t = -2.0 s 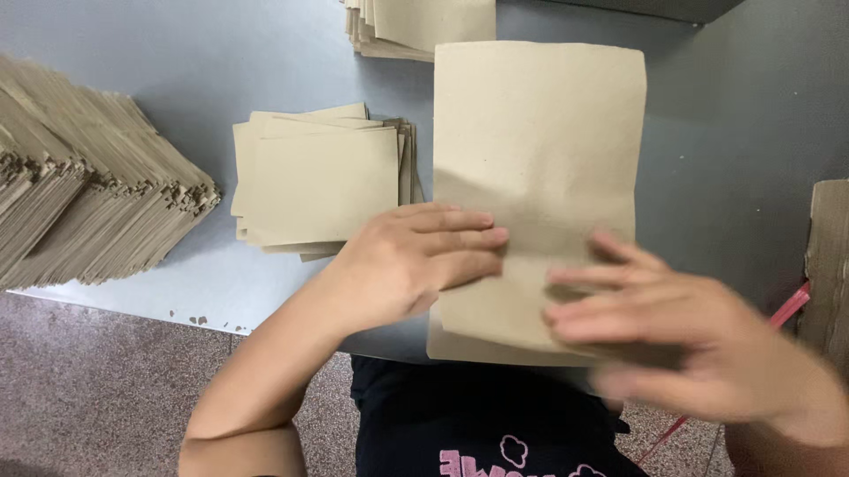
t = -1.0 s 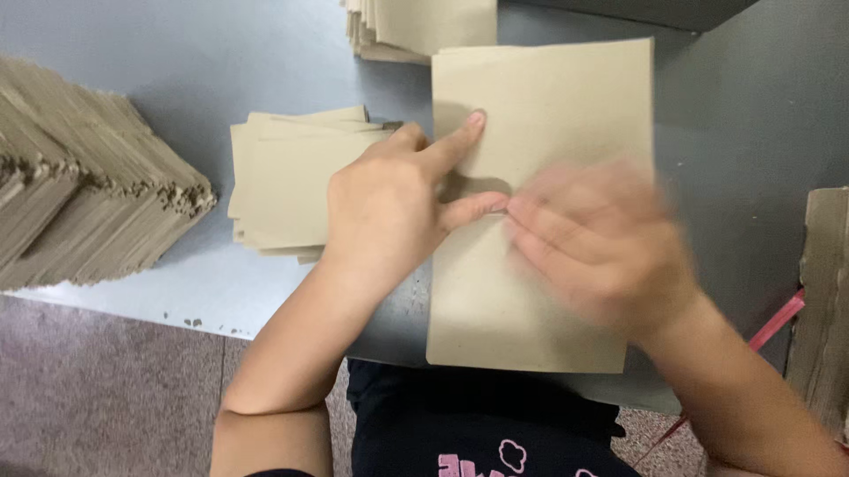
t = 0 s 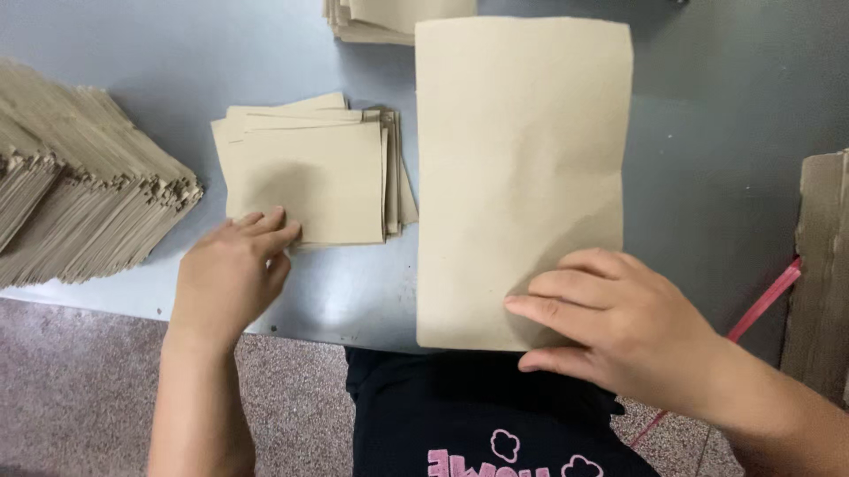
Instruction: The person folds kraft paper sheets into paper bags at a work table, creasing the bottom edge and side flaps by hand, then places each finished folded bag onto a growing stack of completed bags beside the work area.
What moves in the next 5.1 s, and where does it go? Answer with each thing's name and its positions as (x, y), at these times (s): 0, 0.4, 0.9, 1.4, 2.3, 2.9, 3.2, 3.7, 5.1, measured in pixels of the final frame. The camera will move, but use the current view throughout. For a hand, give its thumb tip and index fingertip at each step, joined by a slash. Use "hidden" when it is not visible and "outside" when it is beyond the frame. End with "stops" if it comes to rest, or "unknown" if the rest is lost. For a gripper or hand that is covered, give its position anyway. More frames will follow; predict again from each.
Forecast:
kraft paper sheet: (521, 183) (526, 176) (527, 172) (528, 174) (527, 177) (526, 111) (522, 109) (524, 108) (299, 171)
kraft paper sheet: hidden hidden hidden hidden hidden (517, 272) (517, 272) (517, 272) (535, 172)
left hand: (288, 244)/(296, 218) (475, 353)/(489, 326) (493, 313)/(468, 278) (469, 364)/(471, 290) (468, 297)/(496, 277) (459, 154)/(391, 43) (468, 141)/(466, 109) (452, 186)/(420, 101) (464, 368)/(458, 327)
right hand: (531, 366)/(513, 305) (528, 341)/(521, 300) (529, 343)/(522, 300) (534, 357)/(525, 297) (561, 354)/(531, 299) (598, 153)/(644, 93) (597, 133)/(623, 79) (561, 263)/(579, 185) (530, 354)/(522, 312)

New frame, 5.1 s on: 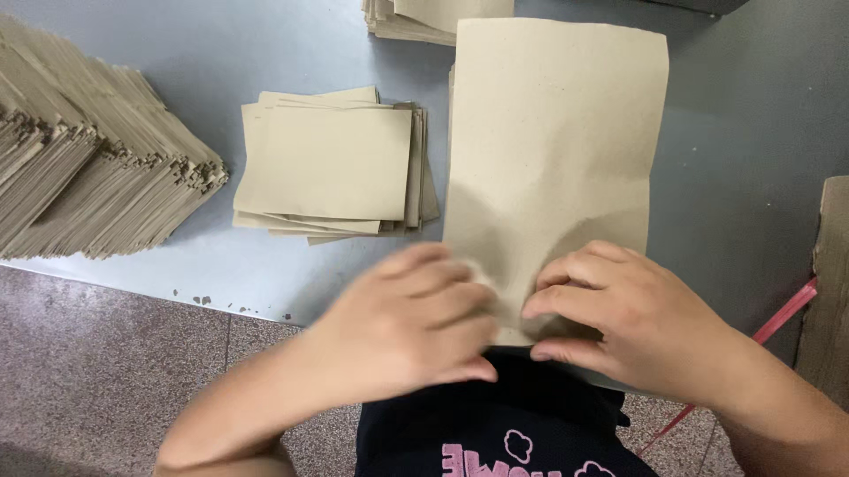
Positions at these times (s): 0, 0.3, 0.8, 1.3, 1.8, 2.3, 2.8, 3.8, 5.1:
kraft paper sheet: (552, 180) (548, 181) (546, 183) (545, 182) (565, 166) (546, 144) (539, 146) (544, 133) (317, 163)
kraft paper sheet: hidden hidden hidden hidden (531, 285) (531, 285) (531, 285) (531, 285) (549, 185)
left hand: (470, 370)/(467, 328) (481, 343)/(484, 325) (473, 372)/(481, 325) (474, 334)/(475, 319) (490, 185)/(485, 153) (476, 160)/(454, 56) (474, 159)/(477, 88) (523, 212)/(482, 130) (449, 361)/(432, 330)
right hand: (536, 361)/(530, 318) (537, 351)/(526, 317) (546, 379)/(526, 325) (560, 360)/(538, 319) (611, 219)/(621, 183) (617, 162)/(652, 116) (604, 160)/(626, 130) (535, 225)/(553, 175) (545, 379)/(530, 313)

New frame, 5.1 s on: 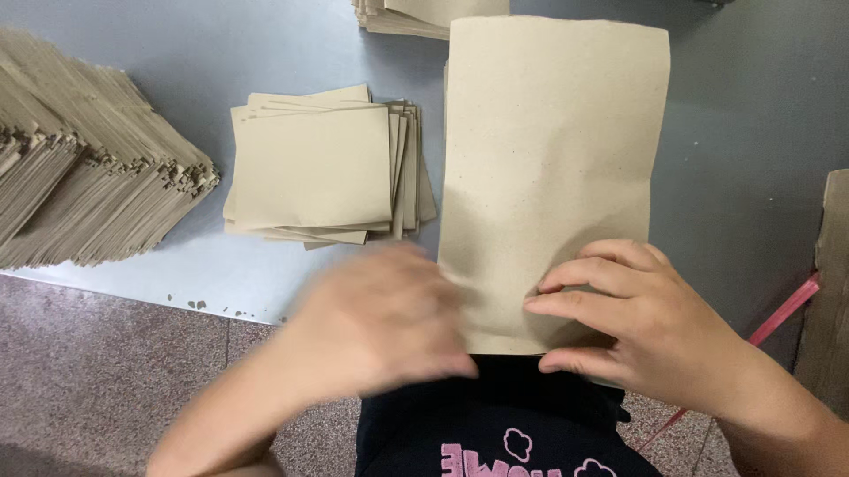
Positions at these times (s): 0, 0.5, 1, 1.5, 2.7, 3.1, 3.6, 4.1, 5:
kraft paper sheet: (549, 183) (549, 183) (550, 182) (554, 201) (548, 117) (548, 114) (514, 136) (315, 176) (304, 172)
kraft paper sheet: hidden hidden hidden (530, 284) (530, 284) (530, 284) (530, 284) (540, 185) (594, 132)
left hand: (449, 360)/(432, 329) (478, 381)/(475, 321) (462, 355)/(483, 328) (464, 224)/(493, 191) (507, 193)/(474, 128) (466, 206)/(494, 134) (425, 218)/(463, 183) (298, 234)/(319, 218) (477, 171)/(462, 102)
right hand: (547, 375)/(530, 310) (549, 376)/(533, 307) (547, 362)/(531, 308) (607, 286)/(589, 220) (574, 183)/(599, 126) (614, 278)/(640, 205) (535, 365)/(523, 308) (551, 377)/(521, 311) (595, 225)/(609, 172)

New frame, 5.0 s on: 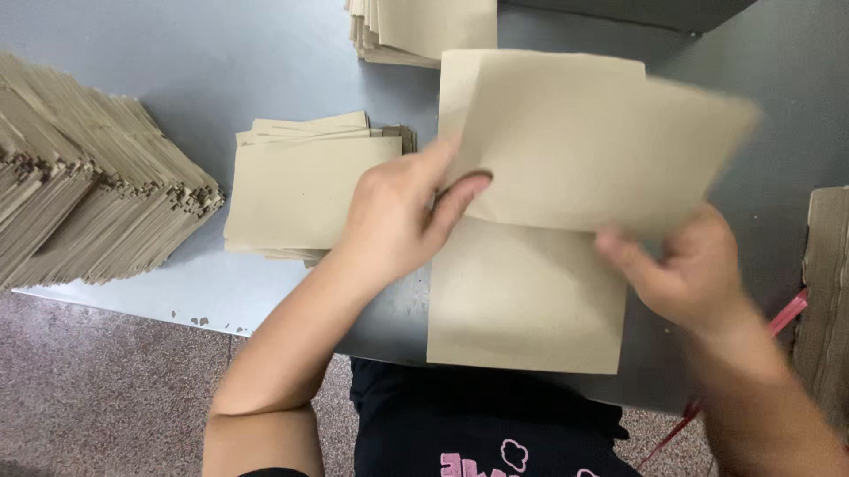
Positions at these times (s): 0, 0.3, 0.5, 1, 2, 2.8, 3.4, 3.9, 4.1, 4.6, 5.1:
kraft paper sheet: (584, 152) (535, 141) (538, 139) (538, 134) (341, 197) stops
kraft paper sheet: (525, 295) (525, 295) (525, 295) (525, 295) (536, 200) (536, 192) (533, 178) (536, 195) (537, 194) (537, 198) (534, 190)
left hand: (473, 188)/(458, 123) (465, 166)/(459, 98) (467, 161)/(472, 127) (485, 207)/(435, 113) (376, 293)/(380, 260) (513, 332)/(512, 292) (484, 274)/(470, 257) (479, 377)/(487, 294) (473, 372)/(485, 293) (454, 376)/(488, 326) (478, 324)/(471, 297)
right hand: (590, 241)/(602, 189) (604, 176)/(684, 109) (603, 173)/(655, 113) (529, 288)/(535, 232) (534, 368)/(526, 329) (538, 353)/(543, 342) (539, 308)/(569, 297) (548, 371)/(546, 313) (547, 376)/(543, 320) (548, 386)/(540, 324) (561, 378)/(536, 312)

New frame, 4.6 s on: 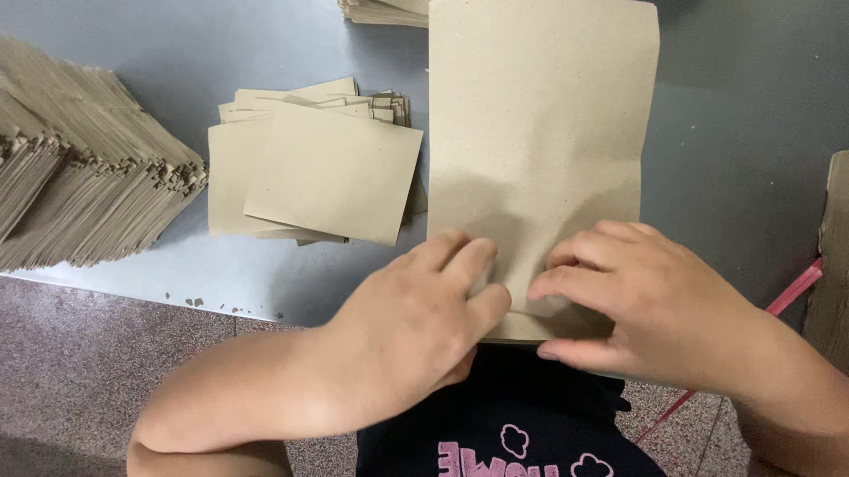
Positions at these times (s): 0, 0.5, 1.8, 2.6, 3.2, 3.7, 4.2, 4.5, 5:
kraft paper sheet: (536, 164) (533, 156) (533, 130) (539, 137) (292, 178) stops
kraft paper sheet: hidden hidden (524, 287) (524, 287) (545, 168) (536, 169) (537, 168) (535, 170) (552, 119)
left hand: (456, 352)/(489, 301) (478, 299)/(471, 272) (468, 168)/(391, 49) (454, 229)/(472, 200) (423, 331)/(420, 271) (483, 360)/(461, 316) (477, 350)/(467, 308) (471, 327)/(505, 291) (475, 156)/(463, 108)
right hand: (550, 360)/(542, 297) (564, 350)/(538, 285) (610, 175)/(611, 126) (601, 293)/(614, 257) (559, 349)/(544, 310) (547, 343)/(545, 324) (553, 366)/(541, 316) (562, 345)/(537, 318) (611, 173)/(621, 143)

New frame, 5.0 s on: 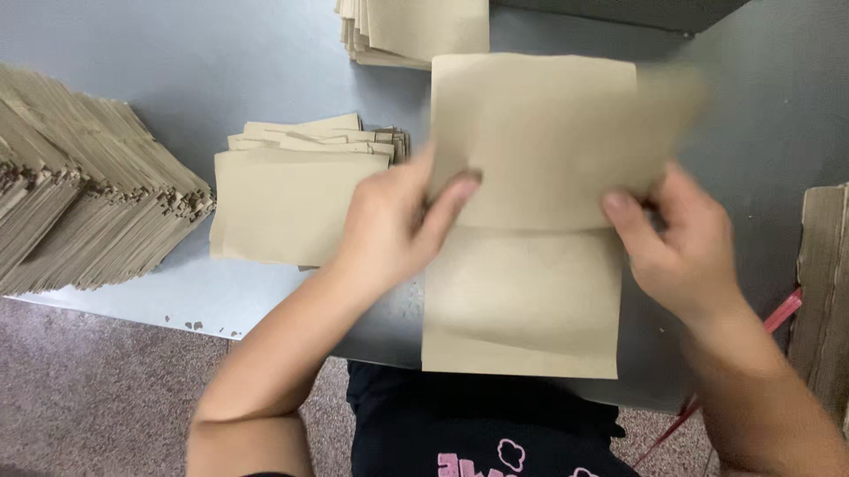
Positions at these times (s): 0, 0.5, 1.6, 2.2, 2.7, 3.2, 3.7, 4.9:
kraft paper sheet: (547, 152) (532, 147) (532, 139) (311, 191) stops
kraft paper sheet: (521, 298) (521, 298) (521, 298) (525, 201) (528, 199) (530, 200) (530, 207) (532, 147)
left hand: (472, 185)/(462, 140) (462, 156)/(466, 138) (471, 221)/(492, 158) (295, 248)/(300, 231) (466, 368)/(470, 334) (458, 391)/(453, 347) (433, 316)/(477, 273) (452, 160)/(466, 138)
right hand: (603, 203)/(613, 174) (606, 180)/(642, 129) (620, 262)/(635, 235) (519, 386)/(510, 333) (525, 372)/(517, 330) (529, 387)/(517, 341) (558, 408)/(533, 347) (607, 200)/(612, 182)

